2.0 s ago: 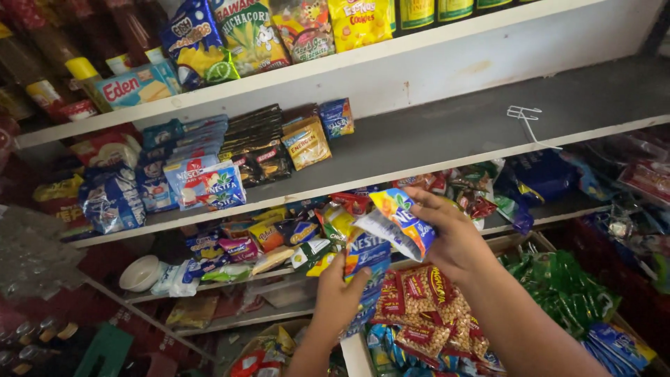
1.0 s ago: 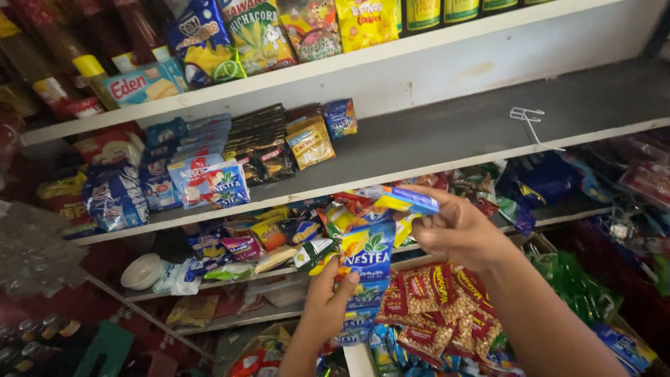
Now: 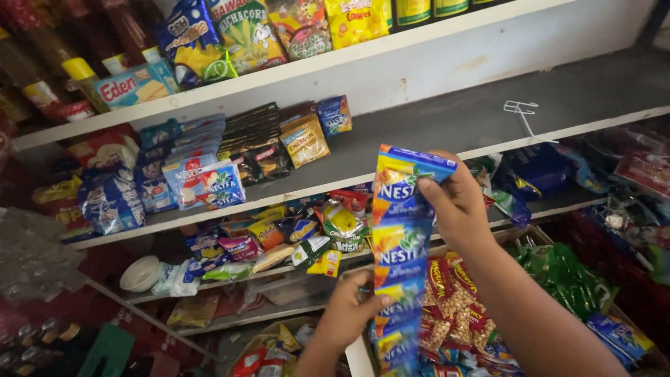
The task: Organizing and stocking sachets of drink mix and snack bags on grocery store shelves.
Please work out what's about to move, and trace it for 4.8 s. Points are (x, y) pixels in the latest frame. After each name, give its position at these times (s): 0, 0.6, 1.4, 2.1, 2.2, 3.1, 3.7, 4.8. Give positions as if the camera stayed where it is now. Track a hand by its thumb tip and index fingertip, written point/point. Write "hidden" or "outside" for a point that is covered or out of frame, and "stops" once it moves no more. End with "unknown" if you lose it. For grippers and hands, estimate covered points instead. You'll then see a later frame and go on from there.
Nestea lemon sachet strip: (402, 257) (384, 271) (408, 255) (391, 255) (394, 246) (346, 148) (338, 138) (329, 131)
left hand: (389, 294)/(389, 280) (363, 240)/(350, 236) (376, 298)/(373, 288) (372, 229)/(352, 229) (371, 224)/(351, 213) (337, 158)/(325, 144) (334, 156)/(334, 137) (343, 159)/(341, 157)
right hand: (425, 182)/(424, 161) (401, 226)/(392, 213) (432, 203)/(443, 178) (396, 262)/(397, 209) (396, 244)/(398, 205) (349, 148)/(358, 131) (340, 143)/(349, 129) (342, 140)/(333, 133)

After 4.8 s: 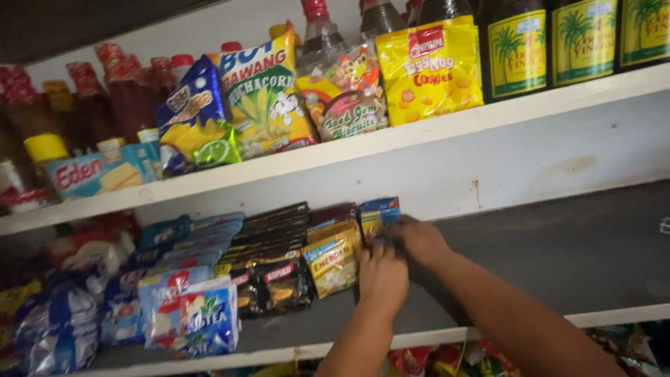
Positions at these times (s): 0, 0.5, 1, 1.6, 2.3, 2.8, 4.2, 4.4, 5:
Nestea lemon sachet strip: (379, 228) (375, 214) stops
short Nestea apple sachet strip: (195, 319) (195, 319) (185, 305) outside outside outside outside outside outside
left hand: (399, 269)/(394, 265) (315, 313)/(320, 297) (184, 337)/(167, 331) outside outside outside outside outside outside
right hand: (396, 241)/(383, 230) (347, 241)/(346, 231) (213, 364)/(222, 328) (315, 332)/(233, 344) outside outside outside outside outside

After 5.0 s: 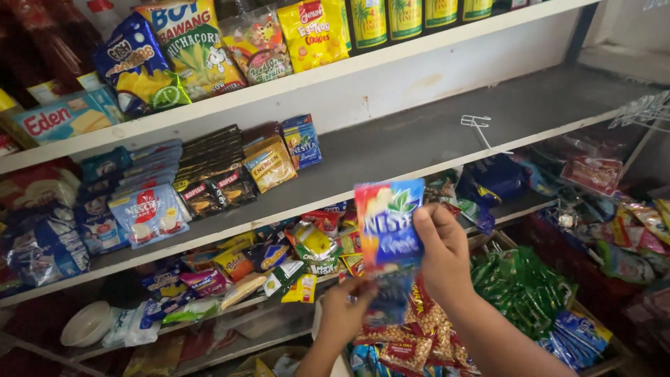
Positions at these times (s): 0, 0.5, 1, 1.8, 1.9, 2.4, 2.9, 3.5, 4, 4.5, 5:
short Nestea apple sachet strip: (389, 241) (370, 262) (374, 257) (378, 247) (378, 246) (365, 249) (327, 211) (309, 175) (304, 163) (302, 162) (302, 168)
left hand: (374, 292)/(373, 287) (342, 247)/(351, 242) (355, 254)/(361, 247) (343, 276)/(342, 250) (349, 273)/(339, 241) (359, 256)/(351, 238) (317, 219)/(307, 203) (296, 178)/(282, 162) (304, 184)/(307, 177) (307, 189)/(305, 176) (302, 188)/(305, 177)
right hand: (422, 213)/(413, 225) (395, 239)/(395, 250) (397, 232)/(396, 224) (407, 215)/(399, 211) (406, 217)/(402, 215) (393, 236)/(393, 217) (343, 206)/(344, 176) (321, 178)/(320, 165) (318, 170)/(318, 156) (313, 165)/(319, 148) (315, 182)/(316, 147)

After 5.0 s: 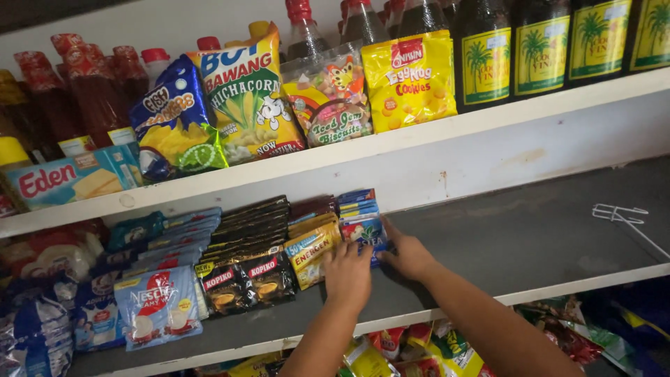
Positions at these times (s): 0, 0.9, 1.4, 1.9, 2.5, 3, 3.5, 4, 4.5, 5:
short Nestea apple sachet strip: (364, 237) (375, 259) (375, 259) (375, 259) (375, 259) (375, 259) (375, 259) hidden hidden hidden
single Nestea apple sachet: outside outside outside outside outside outside (382, 273) (371, 245) (372, 245) (376, 242)
left hand: (363, 264)/(368, 249) (371, 278)/(369, 271) outside outside outside outside (367, 284)/(354, 278) (369, 274)/(358, 252) (363, 276)/(365, 252) (378, 266)/(374, 260)
right hand: (379, 256)/(384, 211) (410, 272)/(401, 251) outside outside outside outside (402, 281)/(401, 263) (387, 266)/(389, 253) (393, 265)/(387, 245) (392, 260)/(396, 252)

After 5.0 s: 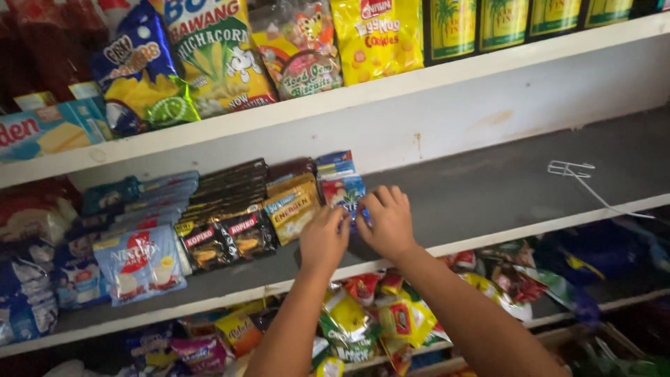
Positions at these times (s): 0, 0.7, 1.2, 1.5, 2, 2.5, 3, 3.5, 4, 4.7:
single Nestea apple sachet: (347, 201) hidden hidden hidden hidden (335, 211) stops
long Nestea apple sachet strip: hidden outside outside outside outside outside outside outside outside (471, 339)
left hand: (347, 221)/(343, 216) outside outside outside outside outside outside outside/(480, 372) (530, 353)/(516, 345) (421, 374)/(421, 368)
right hand: (360, 215)/(363, 206) outside outside outside outside outside outside outside outside/(542, 305) (518, 271)/(492, 250)

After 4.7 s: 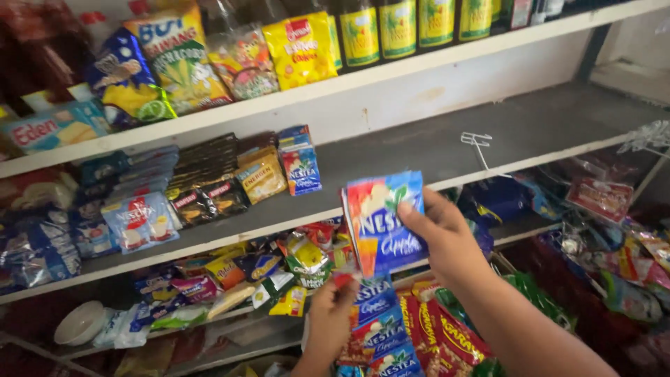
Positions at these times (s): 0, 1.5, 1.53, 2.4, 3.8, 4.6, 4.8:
long Nestea apple sachet strip: (383, 257) (365, 254) (364, 255) (380, 229) (385, 228) (371, 242) (374, 234)
left hand: (356, 285)/(358, 283) (322, 240)/(335, 232) (323, 239)/(336, 231) (342, 276)/(344, 267) (335, 294)/(332, 277) (355, 258)/(333, 231) (377, 275)/(343, 218)
right hand: (403, 208)/(394, 197) (383, 223)/(380, 194) (382, 223)/(381, 193) (412, 194)/(402, 176) (423, 202)/(400, 199) (389, 226)/(382, 213) (386, 221)/(385, 196)

